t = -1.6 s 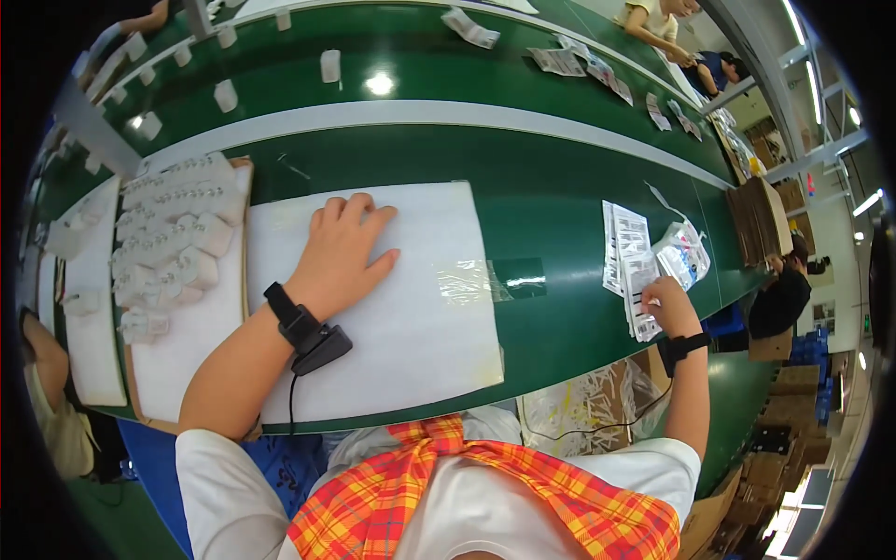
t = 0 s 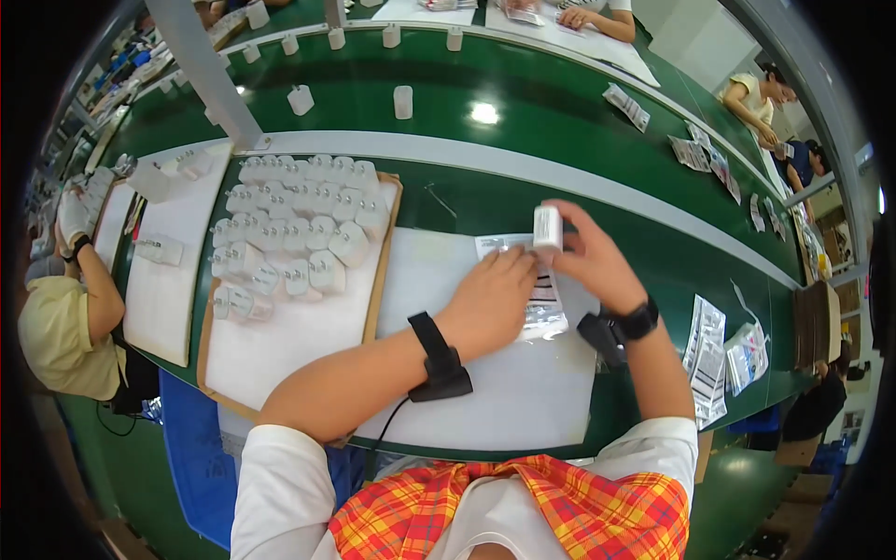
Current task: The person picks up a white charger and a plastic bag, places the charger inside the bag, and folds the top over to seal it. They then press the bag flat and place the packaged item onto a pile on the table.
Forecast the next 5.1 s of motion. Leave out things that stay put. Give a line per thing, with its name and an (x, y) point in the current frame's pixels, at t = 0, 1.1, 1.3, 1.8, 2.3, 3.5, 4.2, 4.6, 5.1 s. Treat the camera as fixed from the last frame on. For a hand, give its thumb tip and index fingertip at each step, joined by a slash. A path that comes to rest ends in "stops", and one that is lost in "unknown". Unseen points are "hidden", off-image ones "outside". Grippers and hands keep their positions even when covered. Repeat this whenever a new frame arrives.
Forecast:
printed plastic bag: (529, 290) (521, 261) (536, 263) (548, 284) (542, 287) (647, 145) stops
white USB charger: (547, 230) (524, 298) (532, 309) hidden hidden hidden hidden hidden hidden
printed plastic bag: hidden hidden hidden hidden hidden (705, 354) (525, 292) (532, 305) (539, 303)
white USB charger: (403, 102) (403, 102) (403, 102) (403, 102) (403, 102) (403, 102) (403, 102) (403, 102) (575, 221)
left hand: (516, 299)/(531, 270) (518, 277)/(516, 260) (521, 262)/(525, 262) (511, 304)/(528, 299) (507, 314)/(525, 300) (506, 303)/(520, 266) (520, 309)/(533, 273) (521, 325)/(532, 289) (517, 311)/(538, 272)
right hand: (546, 250)/(549, 204) (572, 287)/(565, 282) (559, 280)/(546, 289) (544, 332)/(527, 324) (637, 369)/(638, 366) (696, 336)/(707, 316) (521, 329)/(511, 321) (548, 213)/(544, 180) (542, 237)/(546, 198)

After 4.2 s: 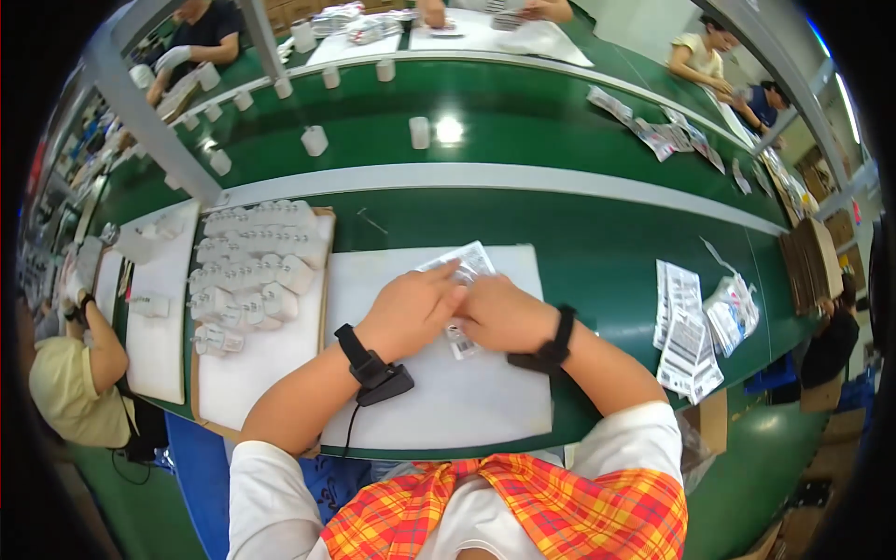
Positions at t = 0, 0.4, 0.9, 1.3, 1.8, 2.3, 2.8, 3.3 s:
printed plastic bag: (463, 291) (473, 302) (482, 299) (475, 282) (479, 255) (481, 242) (486, 288) (478, 297)
white USB charger: (420, 133) (420, 133) (472, 215) (489, 305) (457, 276) (467, 279) hidden hidden
left hand: (459, 308)/(467, 271) (465, 323)/(470, 287) (462, 311)/(475, 270) (476, 312)/(481, 266) (477, 284)/(471, 243) (452, 247)/(458, 248) (454, 320)/(473, 308) (447, 330)/(463, 312)
right hand: (467, 328)/(457, 322) (472, 211)/(463, 181) (467, 235)/(466, 197) (495, 330)/(500, 295) (521, 249)/(515, 249) (511, 257)/(496, 251) (485, 337)/(471, 334) (659, 364)/(659, 363)

